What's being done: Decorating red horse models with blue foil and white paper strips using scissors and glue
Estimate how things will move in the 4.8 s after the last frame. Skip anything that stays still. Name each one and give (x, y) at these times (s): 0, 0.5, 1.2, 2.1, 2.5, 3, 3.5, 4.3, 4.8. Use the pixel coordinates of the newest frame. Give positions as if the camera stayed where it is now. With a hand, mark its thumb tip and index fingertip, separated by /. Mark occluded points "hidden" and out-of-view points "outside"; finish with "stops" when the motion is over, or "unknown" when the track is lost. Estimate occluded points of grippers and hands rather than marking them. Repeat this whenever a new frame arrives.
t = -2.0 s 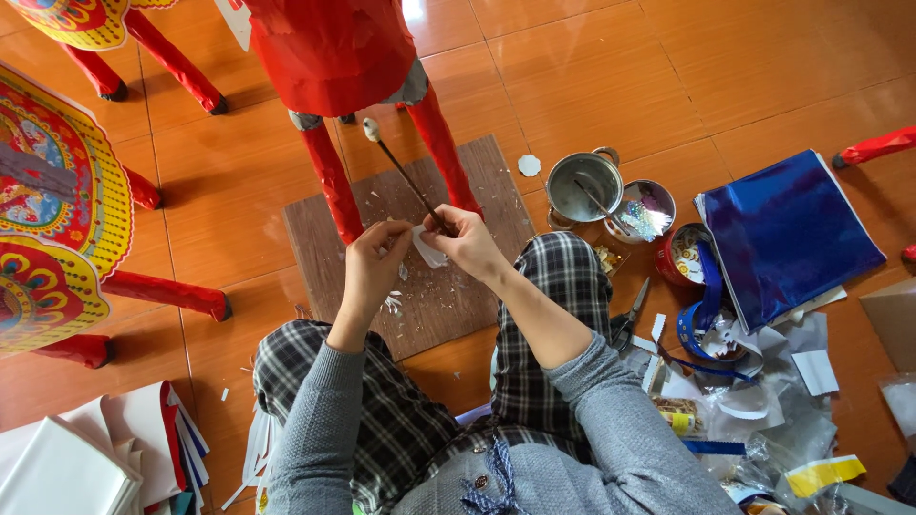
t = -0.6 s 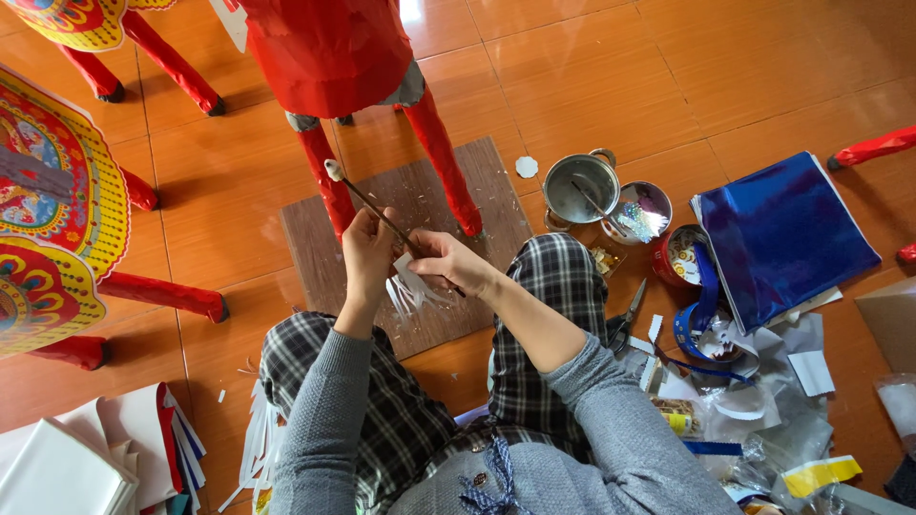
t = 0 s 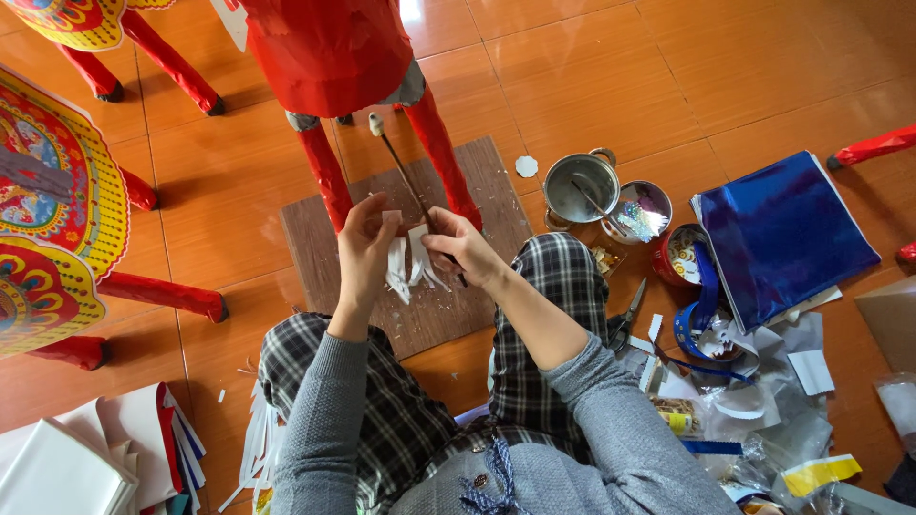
glue brush with dark handle and white tip: (406, 182) (427, 174) (438, 165) (416, 166) (421, 164) (403, 194) (383, 222) (390, 206) (400, 202)
white fringed paper strip: (396, 260) (410, 247) (415, 240) (418, 258) (416, 260) (366, 238) (344, 241) (338, 240) (336, 238)
white fringed paper strip: (422, 257) (416, 248) (419, 241) (422, 260) (420, 262) (370, 240) (349, 241) (342, 240) (341, 238)
left hand: (396, 216)/(387, 200) (404, 219)/(405, 209) (422, 224)/(411, 199) (433, 240)/(428, 212) (436, 241)/(435, 230) (368, 212)/(365, 204) (342, 211)/(321, 184) (335, 218)/(317, 188) (333, 218)/(316, 188)
right hand: (420, 241)/(421, 232) (426, 227)/(429, 217) (426, 216)/(434, 213) (419, 225)/(424, 223) (420, 221)/(424, 221) (436, 223)/(424, 212) (428, 241)/(412, 230) (430, 226)/(419, 213) (435, 223)/(425, 213)

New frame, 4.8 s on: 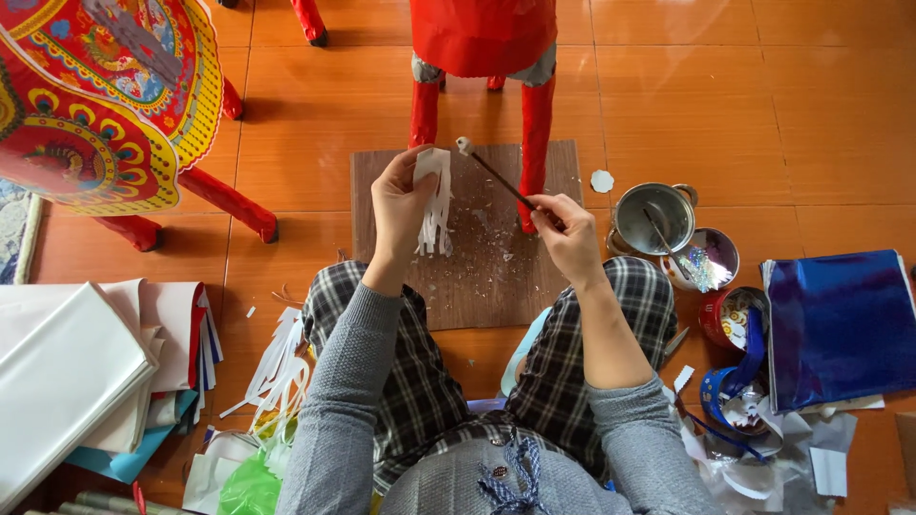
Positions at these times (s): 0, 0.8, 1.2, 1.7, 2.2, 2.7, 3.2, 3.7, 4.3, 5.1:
glue brush with dark handle and white tip: (504, 183) (743, 150) (658, 235) (675, 243) (675, 243) (675, 243) (675, 243) (675, 243) hidden hidden
white fringed paper strip: (432, 200) (435, 204) (436, 209) (473, 226) (496, 230) (500, 233) (431, 198) (381, 69) (360, 1) (403, 1)
white fringed paper strip: (437, 202) (437, 208) (439, 211) (475, 227) (500, 233) (504, 234) (534, 223) (559, 200) (548, 210) (549, 195)
left hand: (435, 180)/(429, 146) (441, 184)/(428, 151) (443, 186)/(434, 160) (489, 204)/(484, 183) (519, 221)/(515, 199) (521, 222)/(520, 201) (424, 157)/(419, 140) outside outside outside
right hand: (528, 214)/(522, 202) (709, 205)/(709, 193) (650, 266)/(651, 251) (536, 210)/(526, 197) (522, 215)/(524, 202) (527, 211)/(530, 204) (578, 199)/(581, 193) (589, 194)/(594, 189) (587, 191)/(591, 187) (592, 155)/(596, 155)

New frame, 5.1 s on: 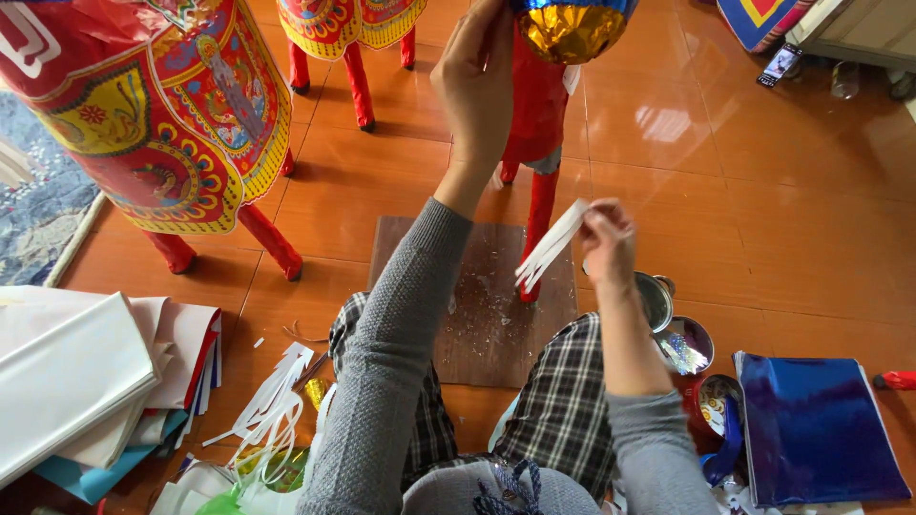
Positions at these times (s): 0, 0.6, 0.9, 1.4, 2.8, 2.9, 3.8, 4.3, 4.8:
white fringed paper strip: (466, 93) (490, 93) (489, 85) (486, 88) (484, 89) (484, 95) (483, 153) stops
white fringed paper strip: (552, 243) (606, 109) (587, 102) (579, 103) (575, 106) (574, 110) (558, 138) stops
left hand: (503, 23)/(508, 0) (500, 16)/outside (491, 13)/outside (488, 10)/outside (492, 41)/outside (494, 41)/outside (477, 70)/(483, 58) (584, 314)/(599, 305) (636, 375)/(650, 372)
right hand: (587, 215)/(590, 215) (668, 32)/(661, 21) (656, 9)/(644, 12) (655, 16)/(643, 3) (632, 44)/(633, 9) (634, 40)/(627, 24) unknown

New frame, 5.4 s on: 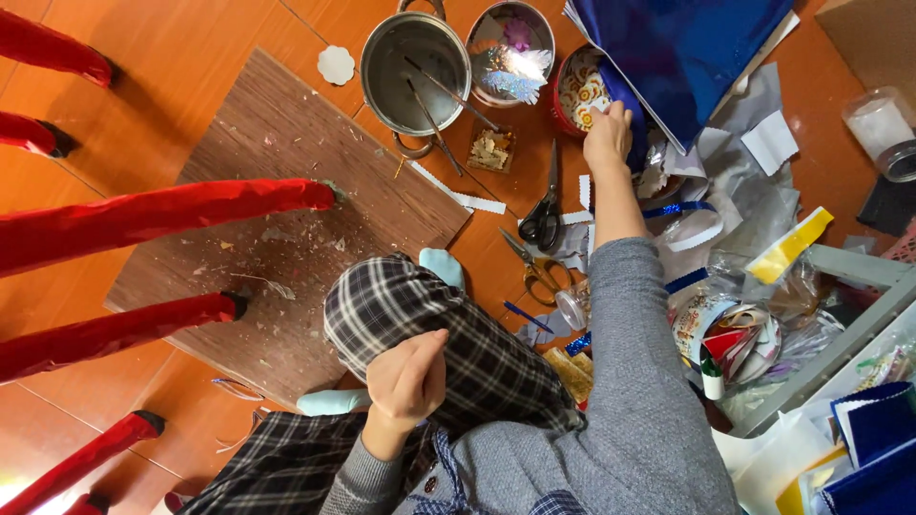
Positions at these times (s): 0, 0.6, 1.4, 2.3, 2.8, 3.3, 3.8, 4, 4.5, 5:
small round paper flower cutout: hidden hidden (599, 103) (394, 344) hidden hidden hidden hidden hidden (139, 451)
small round paper flower cutout: hidden hidden (604, 99) (425, 303) (418, 177) (385, 93) (383, 101) (372, 102) (327, 106) (152, 370)
left hand: (434, 346)/(440, 335) (440, 338)/(446, 327) (441, 339)/(443, 329) (403, 347)/(393, 327) (402, 381)/(405, 377) (376, 373)/(383, 368) (363, 369)/(368, 363) (363, 375)/(368, 369) (282, 430)/(288, 429) (139, 459)/(126, 442)
right hand: (597, 114)/(593, 105) (601, 101)/(597, 99) (602, 96)/(606, 101) (442, 306)/(418, 305) (427, 187)/(418, 178) (383, 89)/(379, 83) (385, 103)/(378, 105) (386, 108)/(377, 110) (336, 119)/(322, 111) (169, 373)/(148, 357)

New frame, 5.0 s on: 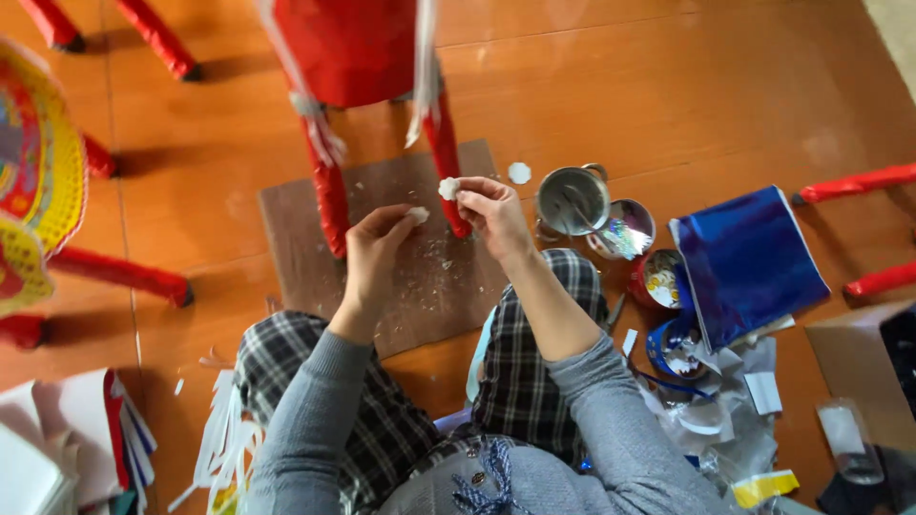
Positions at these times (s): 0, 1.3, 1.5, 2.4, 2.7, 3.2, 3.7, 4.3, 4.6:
small round paper flower cutout: (418, 215) (405, 203) (404, 206) (408, 214) (408, 211) (398, 213) (404, 217) (356, 200) (216, 139)
small round paper flower cutout: (449, 187) (409, 200) (409, 203) (415, 210) (412, 205) (415, 207) (411, 211) (440, 188) (488, 140)
left hand: (417, 217)/(415, 206) (404, 211)/(403, 199) (403, 210)/(400, 199) (408, 221)/(403, 207) (407, 216)/(403, 206) (400, 220)/(393, 206) (410, 223)/(403, 210) (352, 206)/(347, 195) (221, 147)/(208, 133)
right hand: (458, 194)/(454, 180) (420, 215)/(407, 209) (421, 216)/(403, 207) (427, 212)/(413, 210) (425, 216)/(407, 212) (427, 214)/(412, 214) (422, 219)/(408, 219) (447, 193)/(439, 193) (480, 146)/(476, 143)

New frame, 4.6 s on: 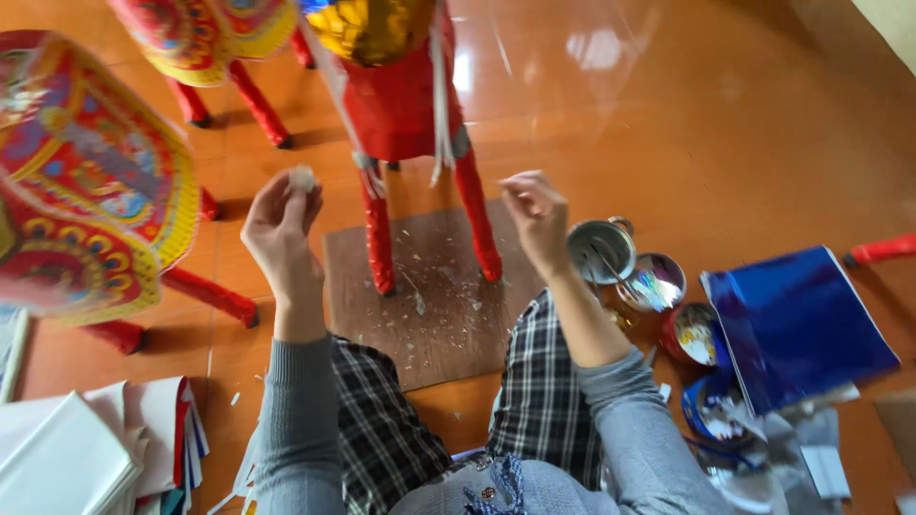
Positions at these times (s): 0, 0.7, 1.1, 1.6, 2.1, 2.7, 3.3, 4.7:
glue brush with dark handle and white tip: hidden hidden hidden hidden hidden hidden (604, 257) (575, 245)
small round paper flower cutout: (505, 185) (475, 61) outside outside hidden hidden hidden hidden
left hand: (305, 184)/(297, 175) (296, 24)/outside (304, 43)/outside (304, 54)/outside (304, 54)/outside (289, 59)/outside (316, 263)/(320, 250) (330, 257)/(337, 252)
right hand: (499, 189)/(495, 187) (486, 69)/(481, 63) outside outside outside outside (607, 266)/(603, 268) (576, 274)/(569, 269)

